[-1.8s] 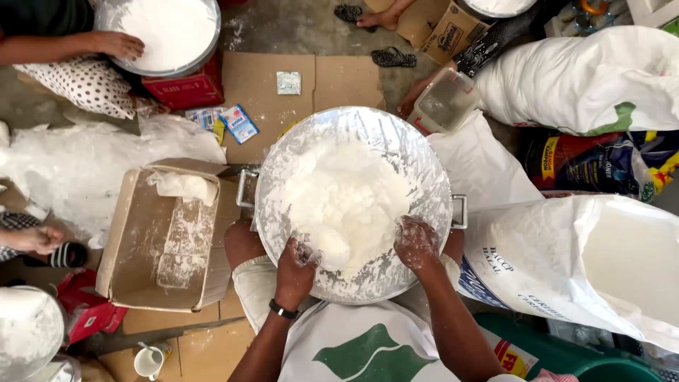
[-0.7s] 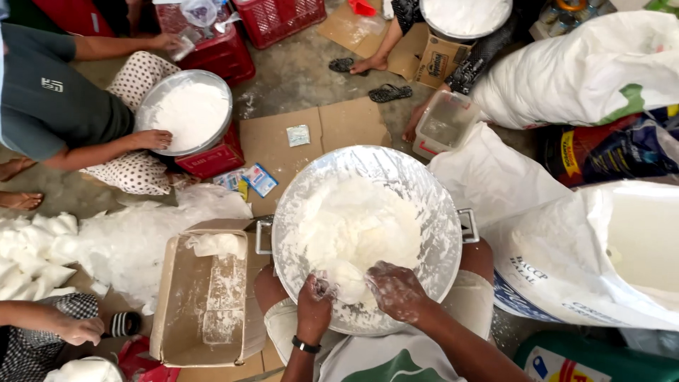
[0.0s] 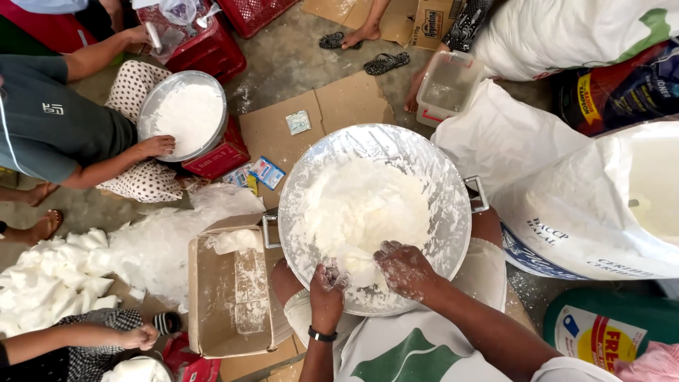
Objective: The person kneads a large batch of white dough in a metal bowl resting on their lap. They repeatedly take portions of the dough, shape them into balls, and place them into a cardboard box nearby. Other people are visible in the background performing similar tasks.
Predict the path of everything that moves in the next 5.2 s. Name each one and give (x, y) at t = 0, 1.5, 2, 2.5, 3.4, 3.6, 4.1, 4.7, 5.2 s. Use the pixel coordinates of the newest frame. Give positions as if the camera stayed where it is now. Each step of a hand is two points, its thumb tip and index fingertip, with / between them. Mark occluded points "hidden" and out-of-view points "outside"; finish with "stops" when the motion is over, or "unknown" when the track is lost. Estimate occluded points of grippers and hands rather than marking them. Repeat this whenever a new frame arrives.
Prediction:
left hand: (340, 284)/(333, 259) (345, 291)/(337, 286) (341, 288)/(328, 271) (346, 280)/(338, 277) (344, 279)/(336, 278) (344, 280)/(337, 280) (347, 277)/(340, 277) (342, 270)/(341, 275) (337, 276)/(328, 268)
right hand: (392, 272)/(380, 261) (405, 230)/(405, 233) (408, 233)/(410, 240) (408, 229)/(408, 227) (391, 243)/(390, 243) (407, 242)/(410, 242) (389, 259)/(387, 255) (373, 264)/(383, 261) (377, 255)/(373, 249)

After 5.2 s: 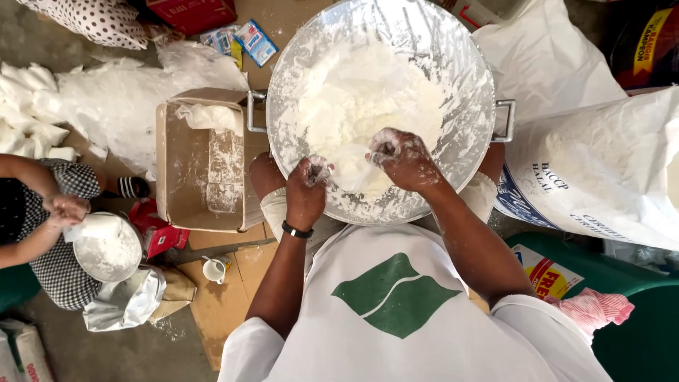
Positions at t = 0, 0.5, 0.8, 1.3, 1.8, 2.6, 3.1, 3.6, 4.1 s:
large metal bowl of white powder: (381, 109) (381, 109) (381, 109) (381, 109) (384, 107) (384, 97) (375, 104) (391, 96) (372, 109)
small clear plastic bag: (350, 169) (347, 167) (347, 155) (273, 103) (168, 95) (231, 185) (201, 168) (203, 163) (203, 163)
left hand: (325, 173)/(316, 163) (345, 160)/(344, 147) (367, 159)/(351, 129) (272, 90)/(268, 89) (115, 89)/(113, 112) (198, 195)/(200, 193) (164, 191)/(149, 192) (252, 230)/(253, 235) (248, 245)/(251, 250)
right hand: (375, 159)/(371, 152) (386, 148)/(385, 144) (375, 131)/(369, 125) (447, 134)/(440, 121) (447, 130)/(448, 134) (465, 131)/(451, 121) (467, 141)/(441, 131) (448, 123)/(458, 127) (418, 160)/(433, 158)

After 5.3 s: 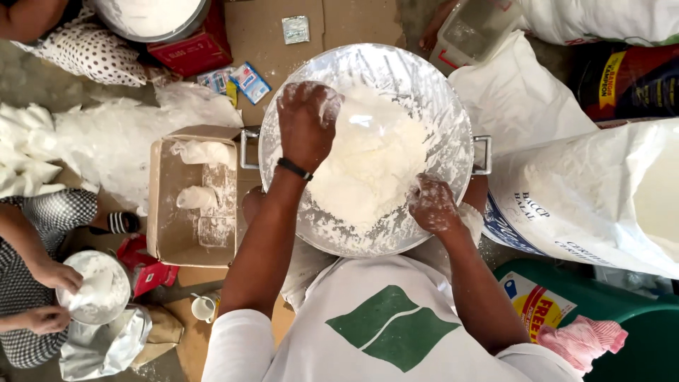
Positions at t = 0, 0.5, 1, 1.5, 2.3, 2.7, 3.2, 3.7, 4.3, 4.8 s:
small clear plastic bag: (355, 115) (366, 133) (373, 172) (384, 163) (383, 177) (390, 191) (382, 191) (375, 204) (372, 197) (365, 180)
small white plastic spoon: hidden hidden hidden hidden (464, 151) (437, 161) (433, 173) (418, 178) (407, 174) hidden
left hand: (329, 106)/(327, 98) (336, 124)/(341, 132) (351, 164)/(357, 161) (355, 177)/(357, 172) (352, 204)/(350, 187) (390, 182)/(379, 140) (381, 168)/(386, 184) (373, 195)/(376, 190) (369, 194)/(369, 189) (341, 176)/(342, 174)
right hand: (408, 193)/(410, 187) (424, 177)/(418, 175) (410, 163)/(408, 163) (422, 153)/(422, 153) (427, 157)/(431, 153) (412, 178)/(419, 176) (392, 177)/(398, 175) (379, 179)/(391, 181) (373, 182)/(378, 175) (390, 180)/(389, 181)

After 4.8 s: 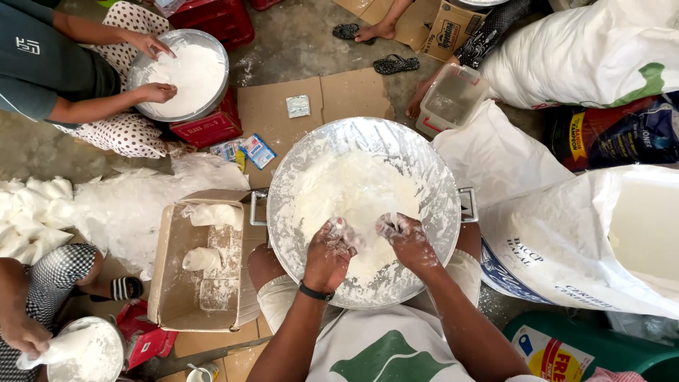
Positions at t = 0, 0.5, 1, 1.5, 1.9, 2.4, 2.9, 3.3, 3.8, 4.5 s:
small clear plastic bag: (364, 231) (364, 229) (365, 233) (363, 226) (366, 221) (372, 231) (367, 218) (355, 217) (359, 231) (362, 229)
left hand: (342, 228)/(343, 226) (347, 236)/(354, 225) (356, 237)/(359, 227) (334, 224)/(341, 223) (352, 236)/(350, 219) (364, 240)/(360, 232) (355, 214)/(348, 209) (344, 205)/(337, 202) (339, 227)/(339, 211) (345, 239)/(344, 214)
right hand: (387, 231)/(386, 232) (389, 233)/(388, 232) (380, 238)/(376, 230) (378, 245)/(377, 235) (387, 231)/(388, 214) (383, 213)/(388, 211) (373, 227)/(379, 215) (375, 235)/(371, 218) (375, 234)/(370, 235) (378, 232)/(380, 229)

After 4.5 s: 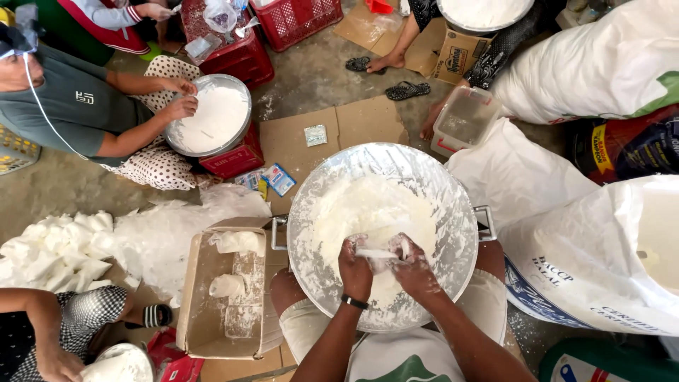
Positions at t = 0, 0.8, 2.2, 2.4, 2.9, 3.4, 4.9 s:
small clear plastic bag: (378, 253) (390, 245) (388, 273) (372, 271) (373, 270) (369, 267) (370, 278)
small white plastic spoon: (405, 248) (427, 241) hidden hidden hidden hidden hidden
left hand: (361, 263)/(360, 239) (177, 263)/(175, 244) (373, 283)/(381, 275) (358, 272)/(364, 264) (357, 263)/(361, 261) (353, 266)/(352, 259) (356, 289)/(356, 284)
right hand: (393, 256)/(396, 252) (415, 248)/(426, 244) (398, 263)/(397, 260) (383, 280)/(383, 273) (372, 278)/(374, 266) (367, 270)/(374, 259) (387, 268)/(392, 265)

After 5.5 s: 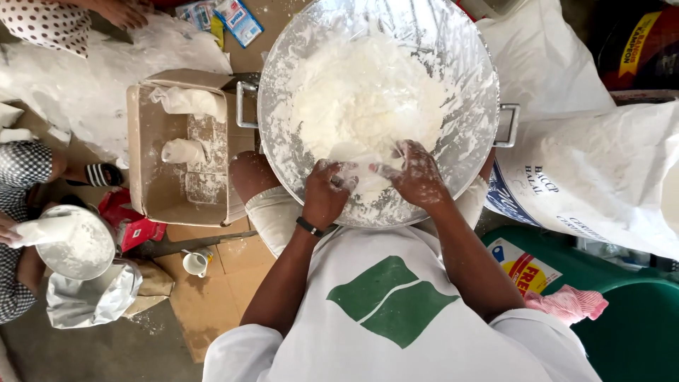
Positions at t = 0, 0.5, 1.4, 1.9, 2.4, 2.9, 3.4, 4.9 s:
left hand: (350, 182)/(344, 169) (347, 178)/(335, 167) (339, 177)/(332, 177) (343, 178)/(337, 181) (342, 178)/(341, 179) (337, 173)/(335, 174) (342, 186)/(333, 176) (338, 175)/(334, 176)
right hand: (381, 170)/(391, 151) (413, 168)/(417, 161) (394, 168)/(395, 167) (390, 176)/(389, 173) (391, 159)/(394, 160) (393, 170)/(394, 166) (400, 168)/(406, 167) (385, 172)/(389, 171)

